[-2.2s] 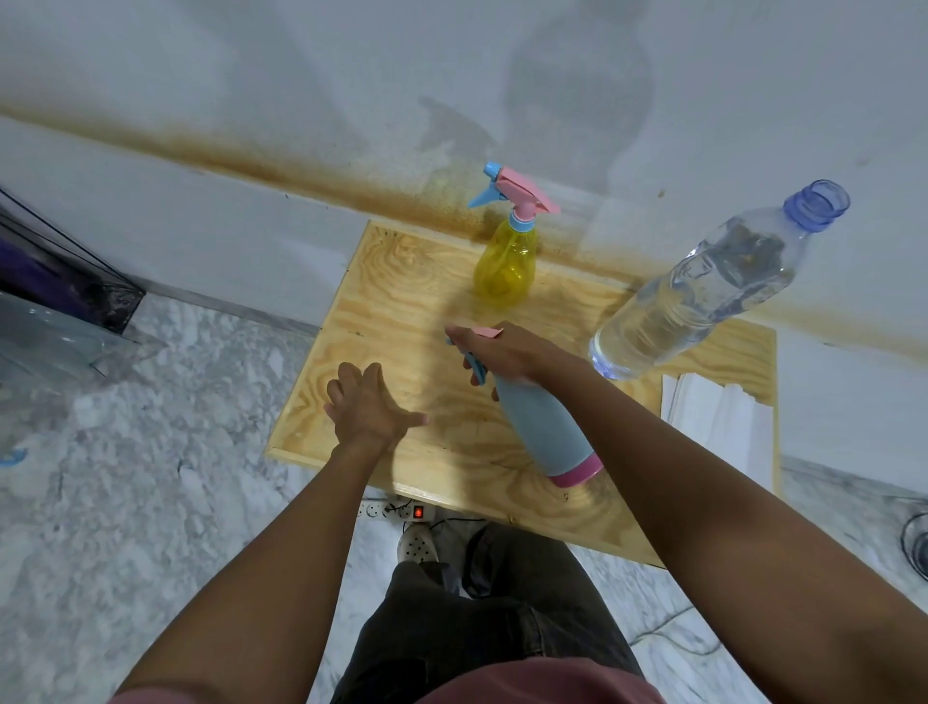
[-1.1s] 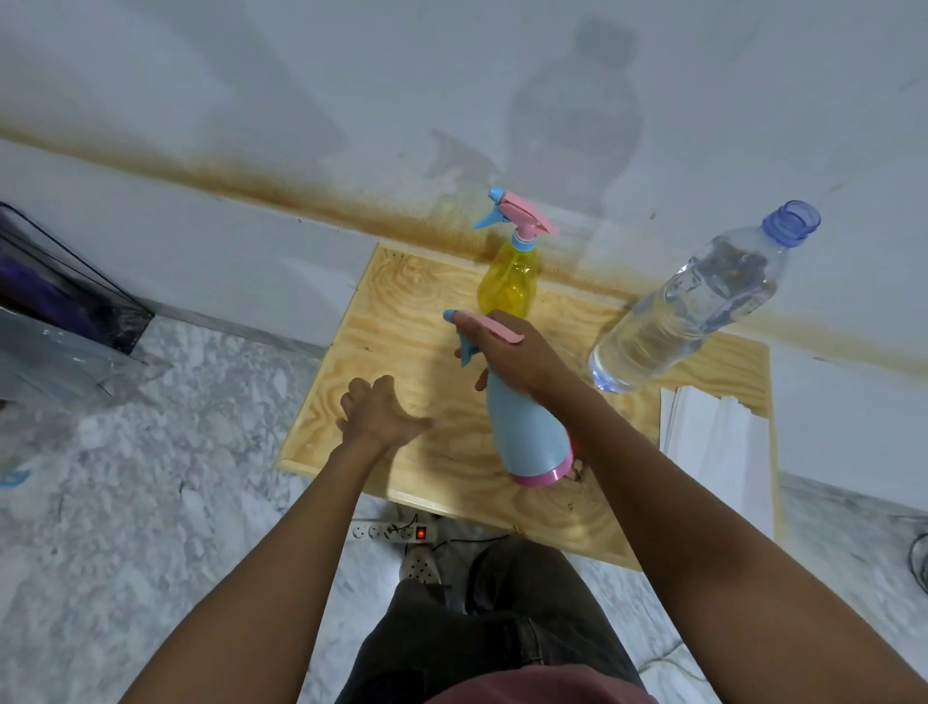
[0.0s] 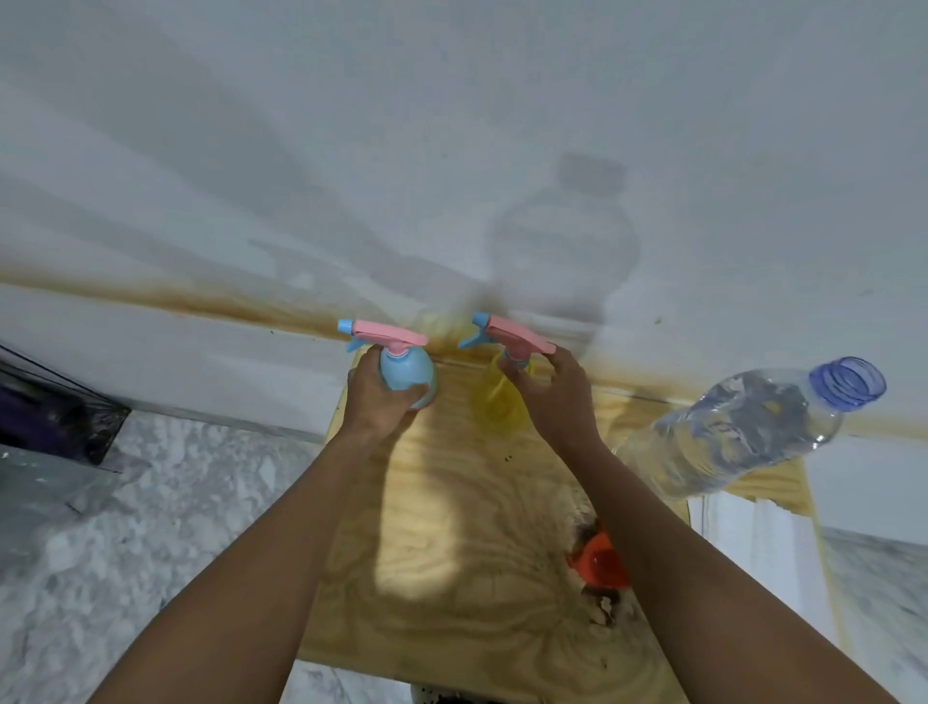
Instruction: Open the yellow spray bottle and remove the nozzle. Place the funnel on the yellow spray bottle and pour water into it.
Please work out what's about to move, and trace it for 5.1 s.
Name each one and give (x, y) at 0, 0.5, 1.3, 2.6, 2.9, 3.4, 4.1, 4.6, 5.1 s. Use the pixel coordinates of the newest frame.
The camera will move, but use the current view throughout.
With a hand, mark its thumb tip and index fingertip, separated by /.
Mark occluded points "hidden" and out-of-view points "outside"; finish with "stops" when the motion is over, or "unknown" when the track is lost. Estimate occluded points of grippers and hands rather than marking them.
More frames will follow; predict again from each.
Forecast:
yellow spray bottle: (502, 395) (500, 426) (466, 593) (484, 612) (482, 596) (486, 529) (489, 538) (491, 537) (493, 527)
pink and blue spray nozzle with tube: (513, 337) (549, 324) (480, 412) (498, 418) (547, 421) (700, 349) (534, 438) (529, 459) (536, 461)
left hand: (425, 390)/(399, 357) (443, 424)/(404, 389) (518, 605)/(487, 510) (536, 638)/(511, 537) (536, 637)/(510, 550) (520, 583)/(476, 510) (527, 570)/(492, 512) (527, 571)/(494, 525) (534, 566)/(493, 519)
right hand: (503, 358)/(523, 341) (534, 359)/(535, 364) (466, 474)/(461, 483) (510, 499)/(497, 461) (529, 494)/(516, 499) (691, 404)/(682, 378) (540, 460)/(548, 463) (538, 475)/(552, 472) (622, 569)/(642, 522)

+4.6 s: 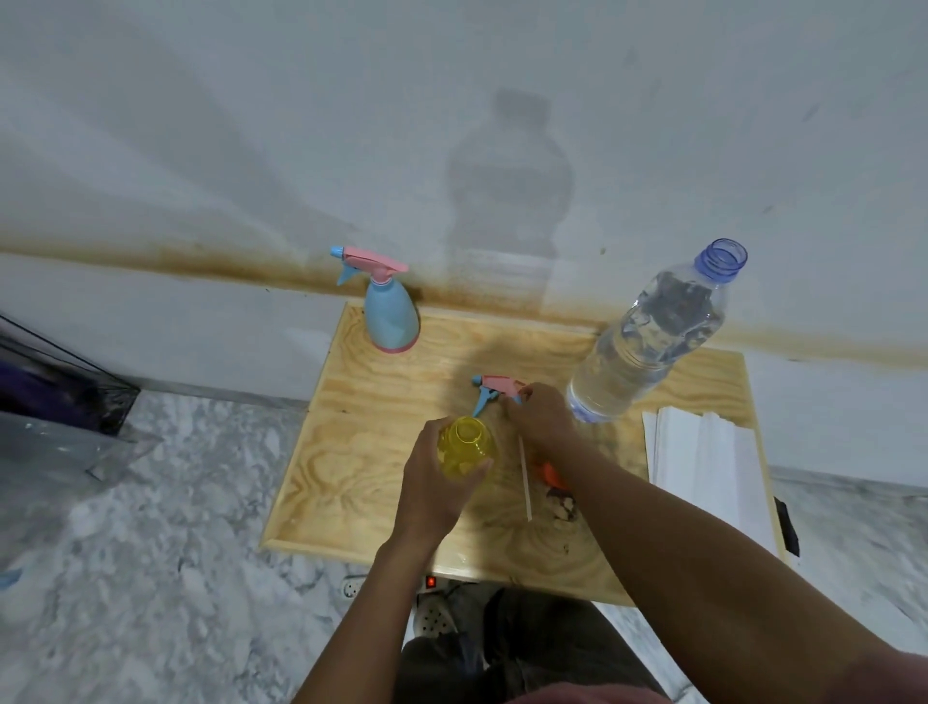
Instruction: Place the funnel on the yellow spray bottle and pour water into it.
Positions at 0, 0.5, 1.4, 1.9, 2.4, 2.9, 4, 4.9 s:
yellow spray bottle: (464, 446) (465, 438) (466, 438) (469, 450) (481, 454) stops
red funnel: (552, 476) (571, 468) (517, 416) (488, 415) stops
large clear water bottle: (652, 334) (652, 334) (652, 334) (652, 334) (652, 334) (652, 334) (667, 343) (668, 549)
left hand: (491, 463)/(462, 425) (497, 458)/(462, 423) (494, 458)/(465, 422) (504, 454)/(463, 412) (412, 428)/(421, 395) (450, 392)/(440, 372) (448, 402)/(449, 387) (453, 405)/(448, 391)
right hand: (506, 397)/(520, 397) (576, 464)/(595, 428) (556, 399)/(549, 382) (525, 393)/(519, 384) (523, 391)/(522, 375) (662, 344)/(744, 304) (637, 311)/(702, 251) (597, 460)/(598, 371)

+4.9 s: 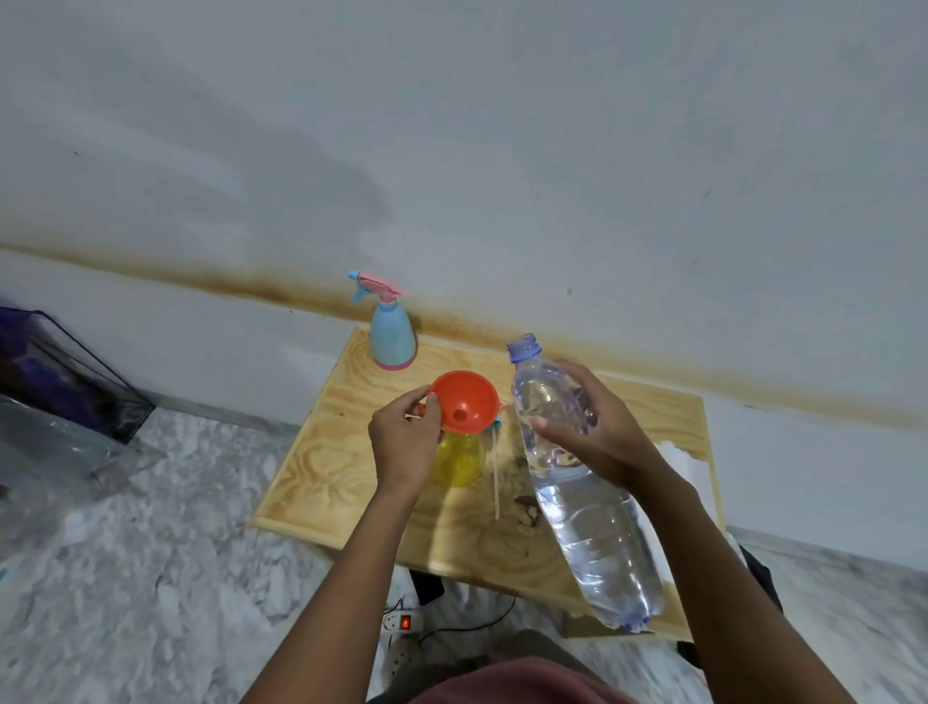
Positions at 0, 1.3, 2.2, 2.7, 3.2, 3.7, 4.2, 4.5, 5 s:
large clear water bottle: (580, 491) (569, 545) (577, 553) (582, 553) (581, 555) (582, 556) (583, 554) (568, 527) (575, 415)
right hand: (533, 423)/(542, 361) (504, 443)/(505, 417) (511, 446)/(504, 422) (515, 448)/(510, 431) (511, 449)/(505, 429) (508, 448)/(503, 429) (509, 449)/(503, 430) (505, 453)/(505, 408) (559, 370)/(594, 319)

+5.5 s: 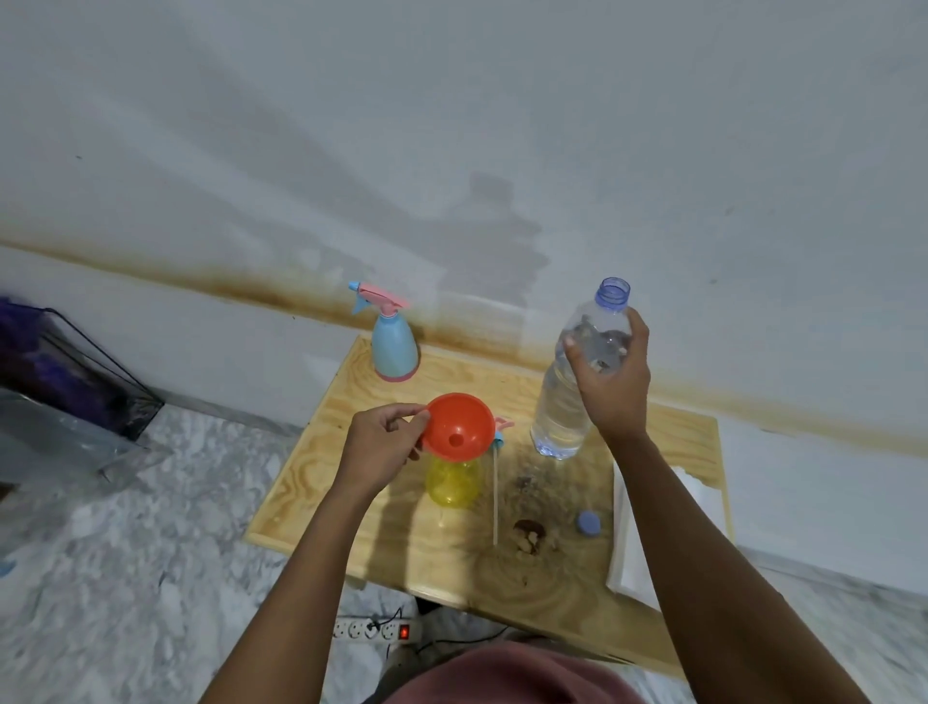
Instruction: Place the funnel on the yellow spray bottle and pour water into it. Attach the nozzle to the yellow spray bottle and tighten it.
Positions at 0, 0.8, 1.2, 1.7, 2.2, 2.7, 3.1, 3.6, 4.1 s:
pink and blue spray nozzle with tube: (500, 428) (500, 428) (500, 428) (500, 428) (500, 428) (500, 428) (500, 428) (483, 420) (525, 343)
red funnel: (457, 427) (459, 426) (463, 421) (550, 484) (538, 491) (542, 504) (534, 513) stops
left hand: (426, 411)/(429, 409) (429, 407)/(432, 405) (404, 391)/(422, 391) (473, 467)/(456, 422) (470, 464)/(461, 434) (469, 466)/(460, 434) (469, 467)/(459, 434) (467, 469)/(458, 436) (475, 476)/(456, 432)
right hand: (565, 340)/(618, 307) (502, 424)/(506, 419) (498, 415)/(492, 416) (579, 490)/(576, 482) (564, 493)/(565, 485) (568, 503)/(568, 485) (513, 435)/(514, 429) (486, 438)/(497, 435) (518, 366)/(523, 348)

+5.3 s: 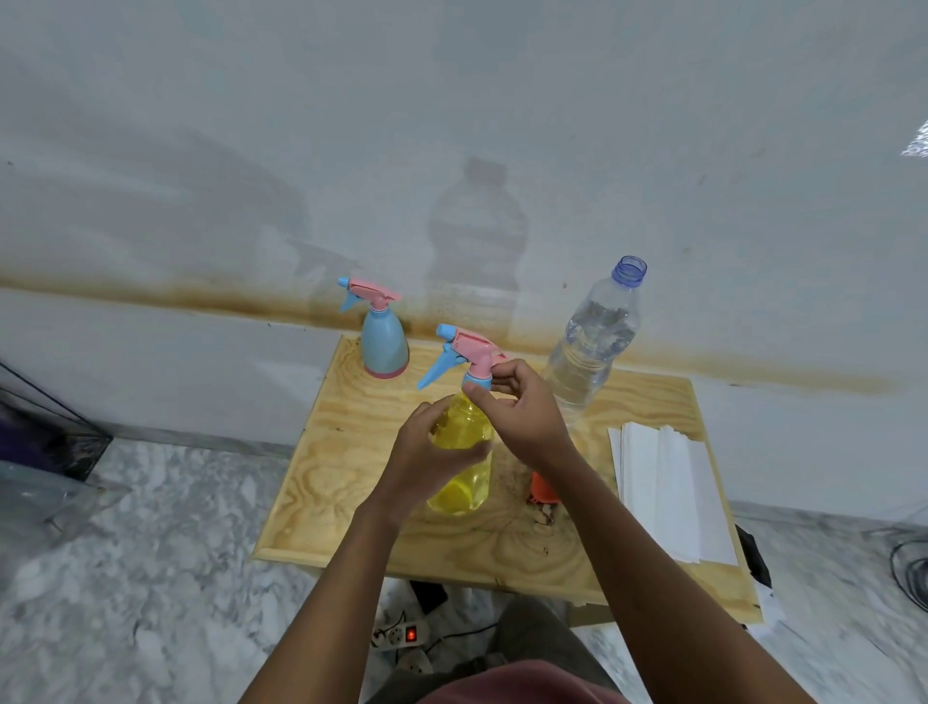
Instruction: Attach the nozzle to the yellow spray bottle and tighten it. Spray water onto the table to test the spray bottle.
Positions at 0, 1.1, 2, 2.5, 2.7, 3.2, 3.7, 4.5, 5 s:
yellow spray bottle: (461, 456) (476, 448) (469, 455) (474, 447) (473, 459) (509, 474) (533, 495) (528, 485) (525, 482)
pink and blue spray nozzle with tube: (474, 351) (495, 334) (474, 347) (478, 336) (485, 348) (495, 360) (453, 412) (449, 407) (461, 395)
left hand: (493, 443)/(480, 404) (507, 435)/(500, 384) (498, 443)/(490, 399) (504, 436)/(494, 390) (502, 452)/(496, 416) (416, 454)/(392, 441) (426, 497)/(373, 481) (423, 498)/(371, 480) (438, 488)/(391, 462)
right hand: (466, 384)/(479, 375) (482, 369)/(474, 352) (464, 380)/(472, 363) (472, 365)/(471, 359) (473, 370)/(471, 363) (471, 365)/(461, 357) (427, 415)/(433, 431) (426, 410)/(429, 424) (437, 397)/(443, 407)

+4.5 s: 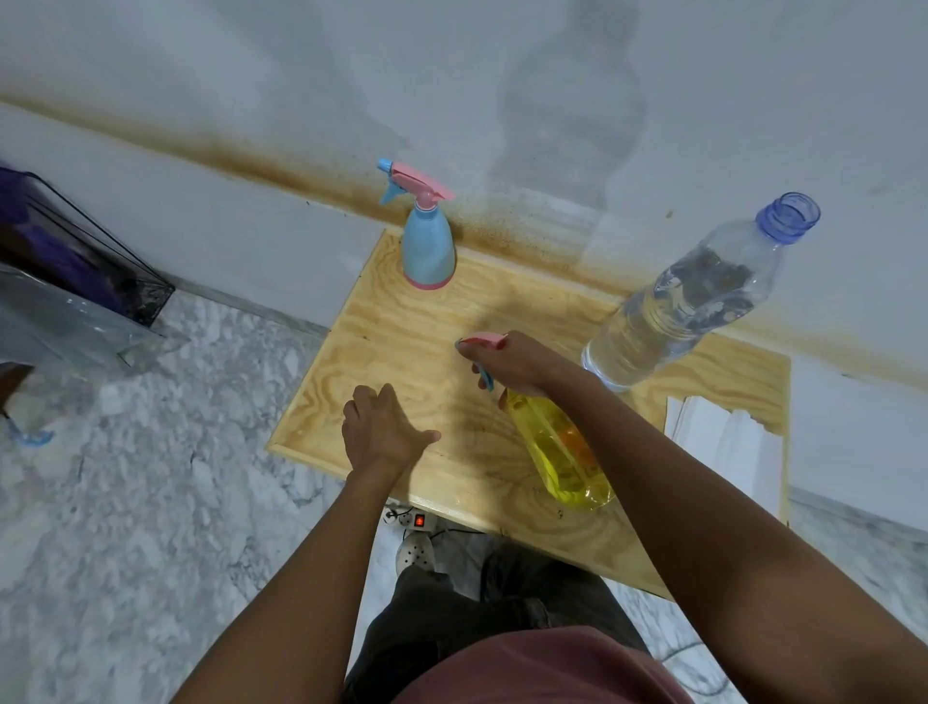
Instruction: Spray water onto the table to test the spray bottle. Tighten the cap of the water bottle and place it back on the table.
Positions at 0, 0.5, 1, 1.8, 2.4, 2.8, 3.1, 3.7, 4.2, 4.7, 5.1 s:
yellow spray bottle: (558, 449) (555, 451) (501, 411) (503, 261) (501, 259) (501, 258) (500, 256) (508, 263) stops
pink and blue spray nozzle with tube: (486, 345) (501, 340) (494, 315) (515, 197) stops
blue bottle cap: (636, 468) (636, 468) (636, 468) hidden hidden hidden hidden hidden (645, 462) (774, 381) (869, 190)
left hand: (442, 430)/(391, 399) (458, 427)/(415, 385) (515, 422)/(483, 362) (513, 287)/(513, 245) (523, 274)/(499, 240) (519, 277)/(501, 242) (518, 283)/(502, 242) (599, 318)/(557, 263) (751, 299)/(719, 226) (732, 308)/(722, 237) (745, 304)/(736, 231)
right hand: (458, 343)/(461, 356) (472, 336)/(478, 345) (472, 338)/(504, 293) (506, 235)/(517, 219) (509, 234)/(529, 225) (514, 235)/(529, 228) (519, 241)/(529, 225) (639, 377)/(634, 365) (636, 468)/(642, 442) (735, 384)/(754, 365) (807, 219)/(813, 182)

